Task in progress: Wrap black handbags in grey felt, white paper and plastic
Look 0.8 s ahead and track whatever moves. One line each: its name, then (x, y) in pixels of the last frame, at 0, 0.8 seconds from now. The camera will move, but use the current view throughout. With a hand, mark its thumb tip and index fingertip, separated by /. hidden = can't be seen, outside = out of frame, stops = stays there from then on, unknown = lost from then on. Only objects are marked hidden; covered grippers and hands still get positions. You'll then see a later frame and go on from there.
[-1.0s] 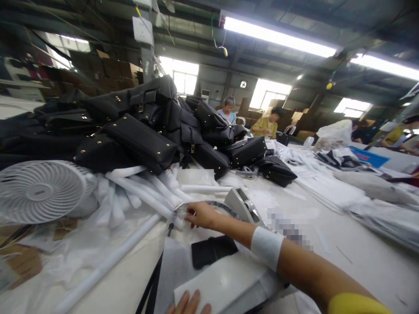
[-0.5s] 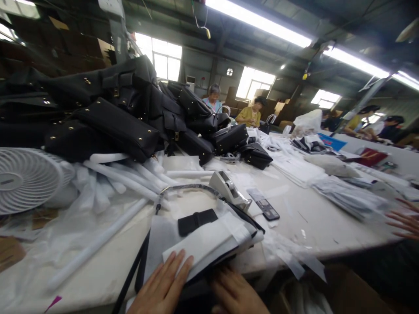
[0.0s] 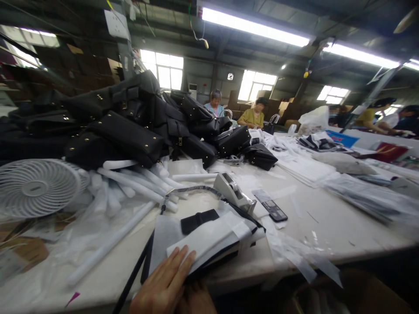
left hand: (177, 278)/(192, 256) (169, 268)/(187, 242)
right hand: (171, 298)/(164, 284) outside/(163, 279)

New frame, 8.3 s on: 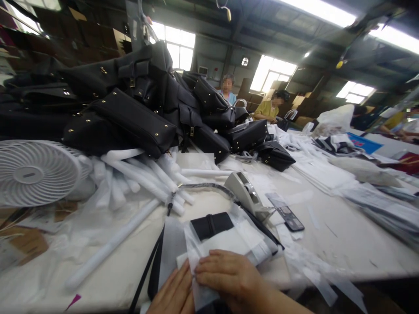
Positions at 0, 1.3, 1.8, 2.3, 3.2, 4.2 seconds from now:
translucent plastic strip: (200, 275) (203, 279) (198, 264) (200, 274) (196, 274) (200, 286)
right hand: (213, 290)/(195, 283) (237, 284)/(228, 261) (222, 281)/(211, 267) (226, 284)/(210, 267) (208, 288)/(203, 264) (213, 282)/(201, 267)

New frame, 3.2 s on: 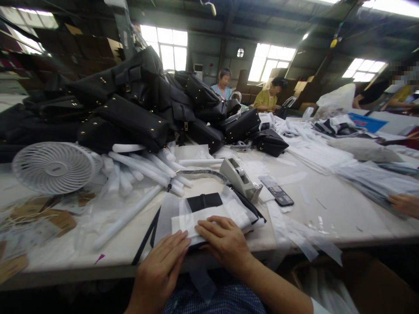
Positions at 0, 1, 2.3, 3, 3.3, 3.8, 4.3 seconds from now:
translucent plastic strip: (190, 234) (192, 241) (191, 228) (191, 228) (190, 229) (189, 239) (189, 273)
left hand: (183, 254)/(191, 239) (179, 285)/(194, 264) (181, 244)/(192, 232) (180, 254)/(193, 245) (178, 260)/(192, 248) (178, 261)/(192, 249) (176, 262)/(191, 248)
right hand: (200, 244)/(196, 227) (204, 239)/(193, 227) (196, 246)/(193, 229) (202, 244)/(193, 235) (202, 244)/(194, 235) (203, 291)/(206, 268) (184, 313)/outside

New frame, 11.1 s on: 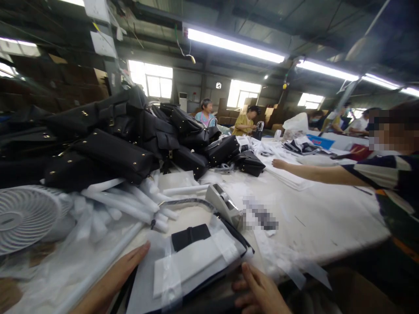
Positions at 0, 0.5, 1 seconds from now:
black handbag wrapped in grey felt and white paper: (192, 260) (199, 267) (187, 235)
translucent plastic strip: (170, 279) (175, 283) (181, 277)
right hand: (242, 264)/(236, 273) (243, 256)/(221, 254) (202, 229)/(204, 217)

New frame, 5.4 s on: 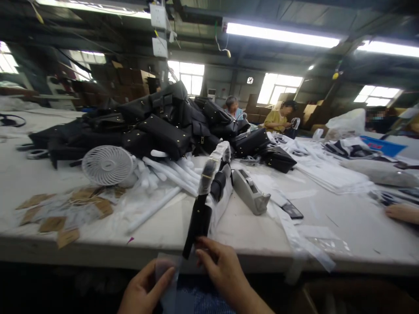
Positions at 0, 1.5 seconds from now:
translucent plastic strip: (168, 279) (181, 258)
left hand: (172, 268)/(174, 265) (190, 238)/(193, 241)

